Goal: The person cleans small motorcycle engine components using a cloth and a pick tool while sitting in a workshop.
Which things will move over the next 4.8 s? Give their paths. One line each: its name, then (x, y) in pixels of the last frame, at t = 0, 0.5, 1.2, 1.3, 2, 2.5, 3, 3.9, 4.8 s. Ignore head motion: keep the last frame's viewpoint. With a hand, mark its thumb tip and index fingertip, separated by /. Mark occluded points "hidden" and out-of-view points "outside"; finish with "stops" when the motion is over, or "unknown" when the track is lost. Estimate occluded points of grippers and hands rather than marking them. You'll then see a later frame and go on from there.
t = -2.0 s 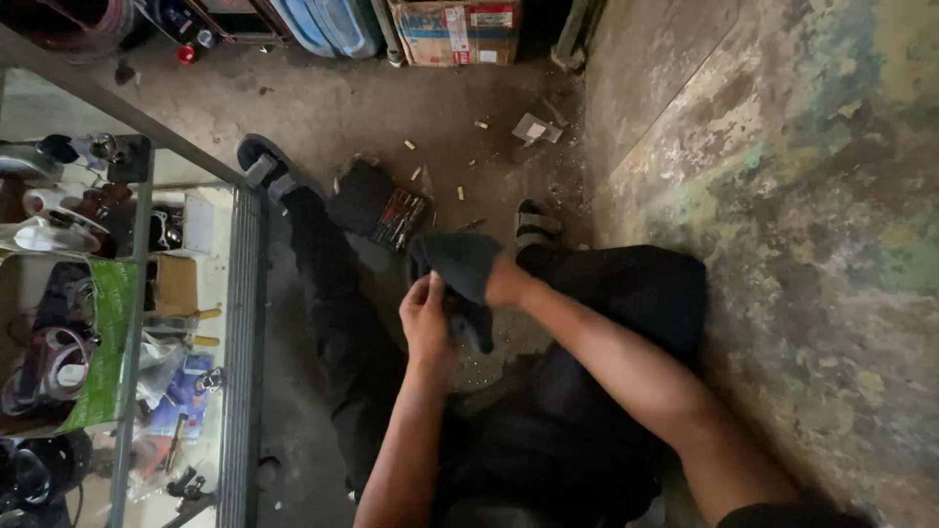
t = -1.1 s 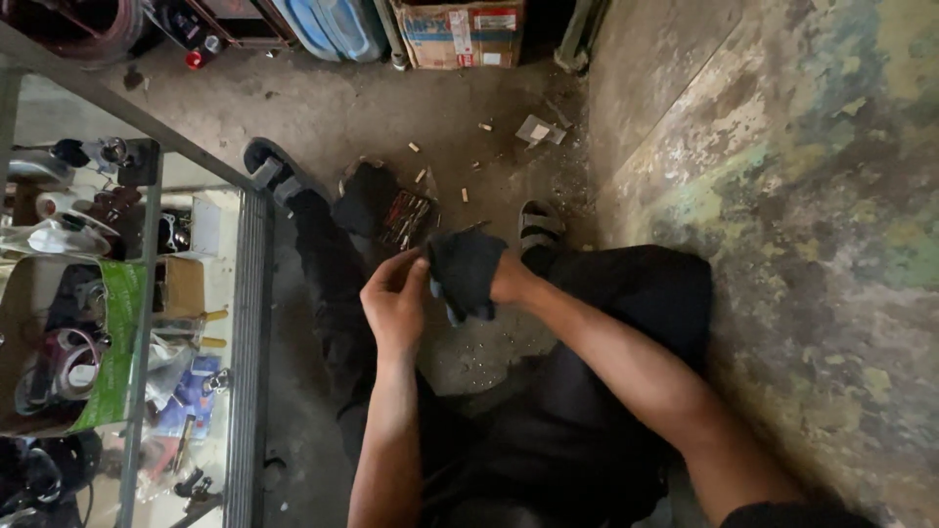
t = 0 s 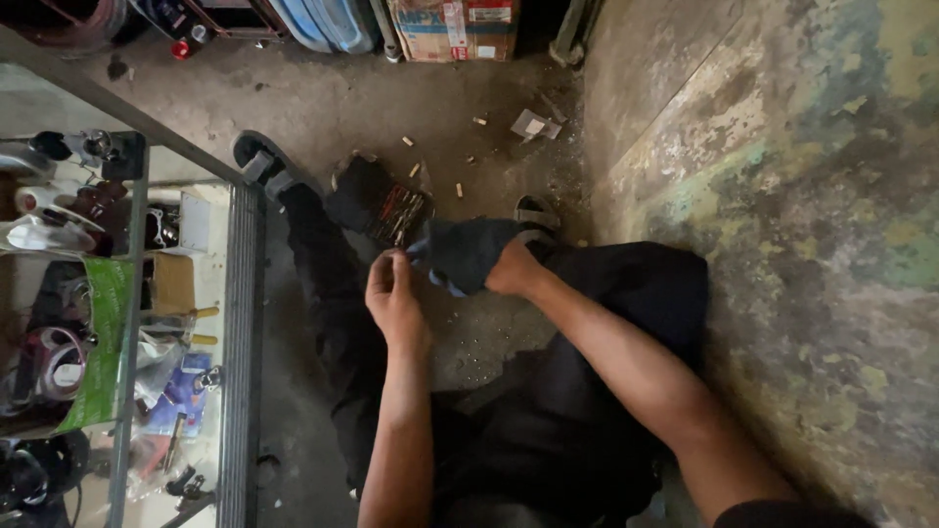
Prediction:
dark blue cloth: (462, 252) (473, 249) (474, 244) (477, 250) (457, 275) (463, 283) (464, 258) (458, 281) (455, 281)
thin metal pick tool: (403, 252) (412, 249) (413, 251) (422, 252) (406, 271) (417, 288) (435, 293) (442, 303) (430, 305)
left hand: (399, 257)/(402, 253) (414, 258)/(425, 245) (406, 258)/(405, 252) (403, 255)/(402, 247) (403, 274)/(401, 269) (409, 286)/(418, 278) (438, 294)/(441, 294) (450, 308)/(439, 320) (424, 305)/(430, 331)
right hand: (455, 269)/(444, 254) (468, 259)/(460, 241) (463, 248)/(459, 232) (469, 255)/(459, 241) (461, 281)/(451, 271) (482, 288)/(465, 275) (464, 279)/(454, 267) (472, 293)/(478, 294) (458, 299)/(450, 290)

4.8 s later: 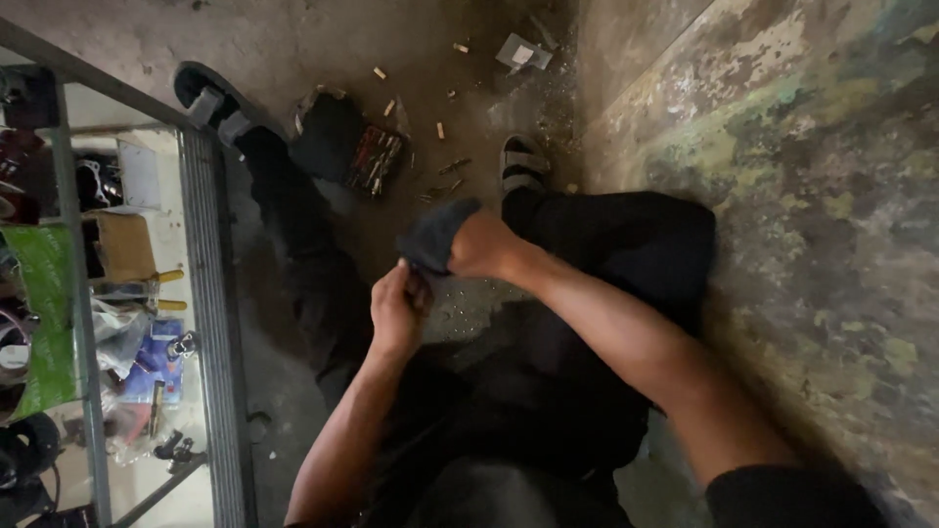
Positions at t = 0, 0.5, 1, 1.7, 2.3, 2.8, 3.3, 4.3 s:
dark blue cloth: (433, 236) (434, 232) (437, 220) (440, 217) (443, 220) (441, 224) (452, 204) (451, 196)
thin metal pick tool: (406, 263) (410, 256) (414, 249) (426, 258) (432, 266) (431, 269) (434, 253) (412, 235)
left hand: (399, 263)/(408, 291) (411, 256)/(425, 283) (413, 249)/(427, 277) (425, 257)/(440, 280) (428, 272)/(439, 290) (428, 271)/(443, 289) (425, 262)/(440, 276) (410, 248)/(415, 250)
right hand: (437, 256)/(428, 245) (440, 247)/(433, 237) (456, 241)/(470, 237) (449, 231)/(452, 221) (438, 230)/(430, 223) (459, 241)/(474, 235) (448, 187)/(451, 190) (438, 195)/(431, 183)

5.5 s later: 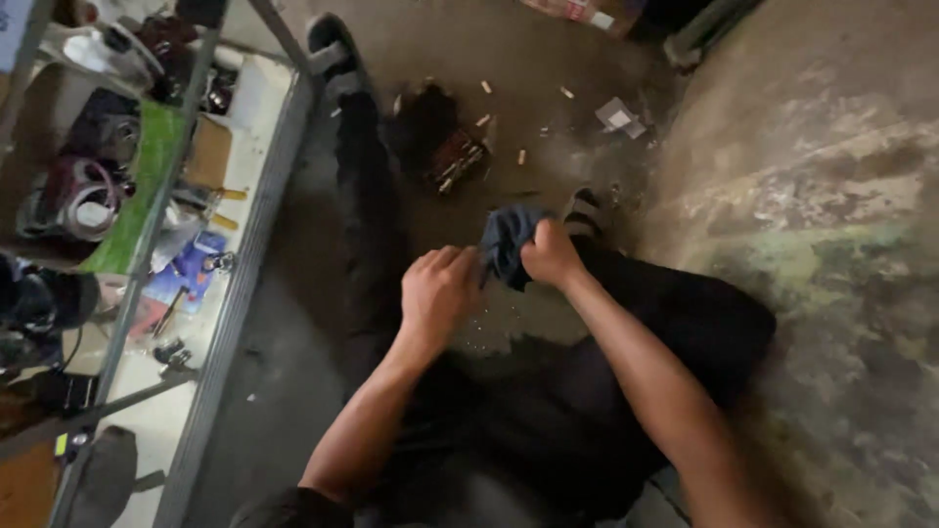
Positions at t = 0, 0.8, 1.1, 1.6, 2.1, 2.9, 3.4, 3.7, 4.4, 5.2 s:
dark blue cloth: (508, 242) (497, 247) (507, 260) (500, 255) (511, 252) (493, 280) (501, 266) (499, 269) (517, 258) (527, 251)
thin metal pick tool: (481, 270) (470, 240) (470, 241) (471, 243) (471, 244) hidden hidden hidden (484, 248) (497, 242)
left hand: (478, 262)/(476, 252) (482, 245)/(474, 238) (471, 238)/(473, 232) (457, 246)/(456, 232) (470, 246)/(465, 231) (477, 252)/(476, 239) (464, 237)/(459, 237) (476, 243)/(476, 237) (492, 254)/(490, 237) (489, 256)/(492, 226)
right hand: (531, 241)/(546, 245) (515, 261)/(510, 259) (516, 262)/(497, 246) (499, 240)/(485, 235) (508, 242)/(503, 246) (502, 261)/(493, 251) (513, 272)/(486, 255) (506, 261)/(493, 248) (507, 261)/(503, 254) (525, 244)/(519, 239)

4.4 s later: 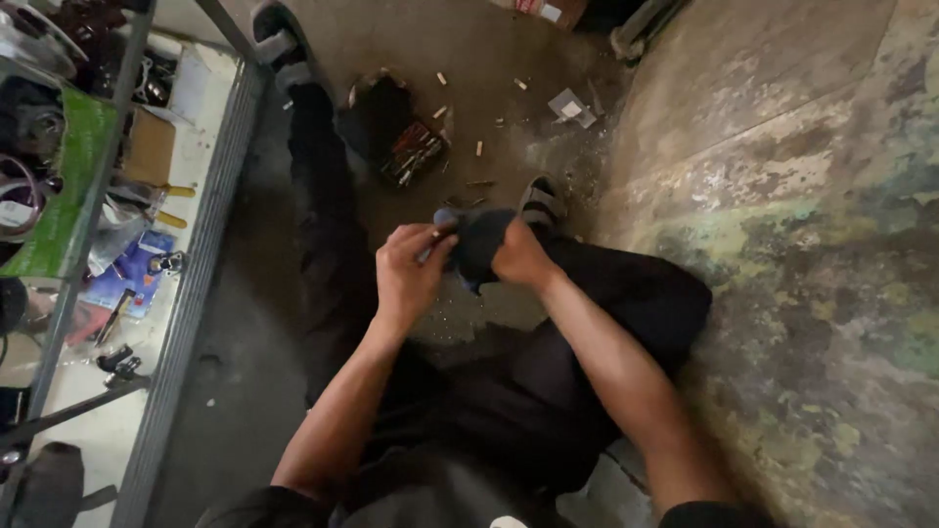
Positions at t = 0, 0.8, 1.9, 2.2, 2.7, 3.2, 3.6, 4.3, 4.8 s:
dark blue cloth: (477, 243) (486, 236) (484, 242) (507, 227) (484, 270) (484, 268) (481, 262) (474, 263) (495, 235)
thin metal pick tool: (443, 233) (455, 227) (477, 237) (472, 236) hidden hidden hidden hidden hidden
left hand: (451, 239)/(448, 222) (448, 241)/(449, 211) (466, 258)/(480, 236) (462, 244)/(459, 236) (465, 271)/(460, 271) (462, 262)/(454, 259) (473, 256)/(464, 263) (475, 238)/(463, 254) (473, 227)/(461, 256)
right hand: (467, 246)/(463, 240) (484, 229)/(479, 225) (492, 234)/(497, 241) (513, 202)/(501, 213) (492, 274)/(494, 270) (493, 289)/(493, 285) (495, 285)/(494, 268) (480, 279)/(486, 257) (500, 241)/(492, 240)

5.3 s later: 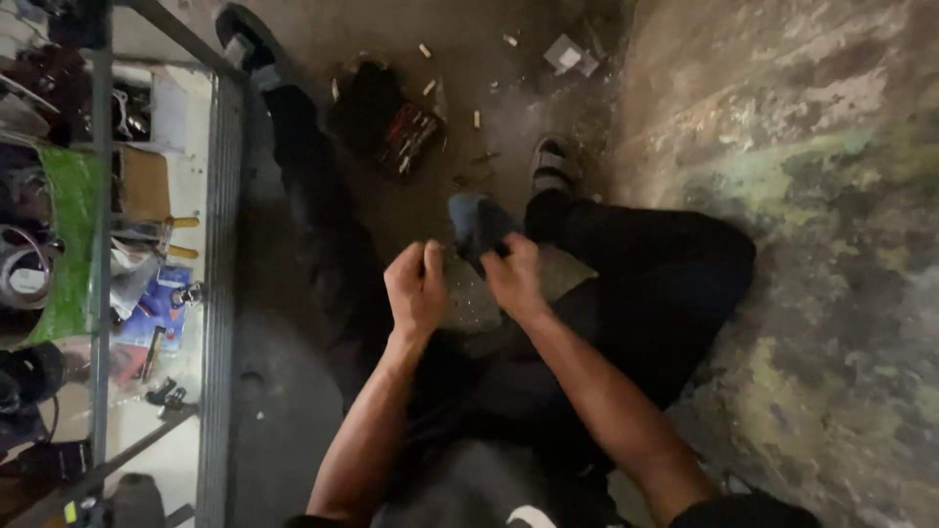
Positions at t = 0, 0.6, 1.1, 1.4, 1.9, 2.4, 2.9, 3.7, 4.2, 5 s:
dark blue cloth: (480, 227) (472, 256) (480, 247) (471, 268) (450, 294) (441, 294) (452, 281) (472, 250) (482, 255) (479, 246)
thin metal pick tool: hidden hidden hidden hidden hidden hidden (423, 246) (448, 264) (465, 277) (484, 279)
left hand: (432, 240)/(424, 266) (450, 249)/(447, 242) (457, 264)/(455, 251) (438, 256)/(437, 243) (400, 259)/(400, 252) (430, 266)/(420, 264) (430, 264)/(426, 246) (443, 275)/(449, 254) (461, 277)/(454, 279) (479, 286)/(472, 288)
right hand: (491, 248)/(490, 249) (478, 260)/(473, 258) (491, 267)/(491, 258) (489, 263)/(486, 246) (469, 282)/(458, 276) (451, 286)/(434, 281) (459, 282)/(443, 276) (469, 270)/(466, 251) (474, 261)/(467, 257) (496, 250)/(503, 255)

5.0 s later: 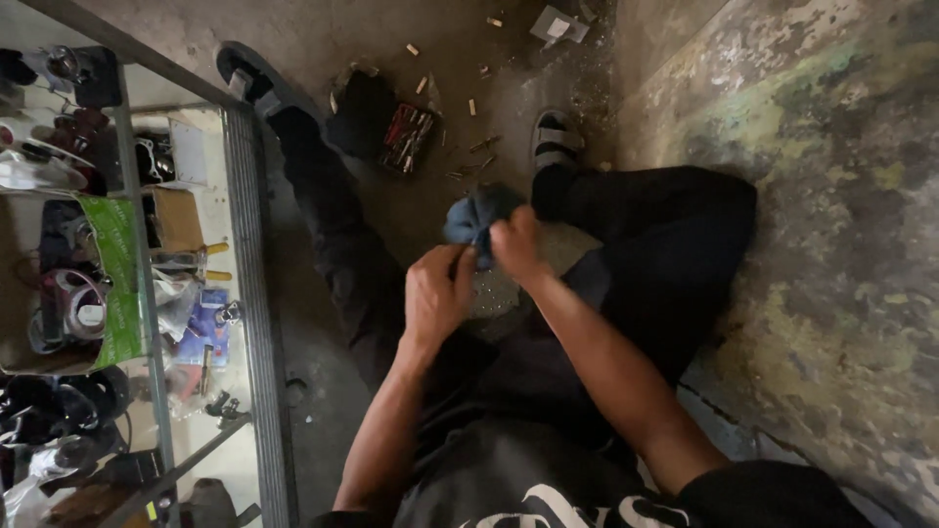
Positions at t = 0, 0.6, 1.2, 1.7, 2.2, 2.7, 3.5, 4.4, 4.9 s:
dark blue cloth: (480, 220) (470, 227) (476, 221) (476, 220) (483, 217) (468, 231) (462, 234) (465, 261) (481, 249)
thin metal pick tool: (474, 243) (466, 243) (456, 238) (454, 243) (458, 239) (442, 240) (420, 220) (440, 240) (373, 202)
left hand: (469, 250)/(464, 255) (468, 256)/(474, 271) (455, 250)/(461, 257) (457, 252)/(472, 267) (453, 247)/(467, 269) (437, 241)/(450, 265) (430, 231)/(429, 231) (438, 240)/(431, 225) (350, 197)/(344, 190)
right hand: (497, 222)/(505, 226) (487, 227)/(492, 231) (485, 228)/(488, 225) (474, 234)/(465, 229) (500, 226)/(502, 230) (486, 227)/(486, 226) (468, 242)/(470, 247) (470, 256)/(459, 255) (480, 258)/(474, 257)

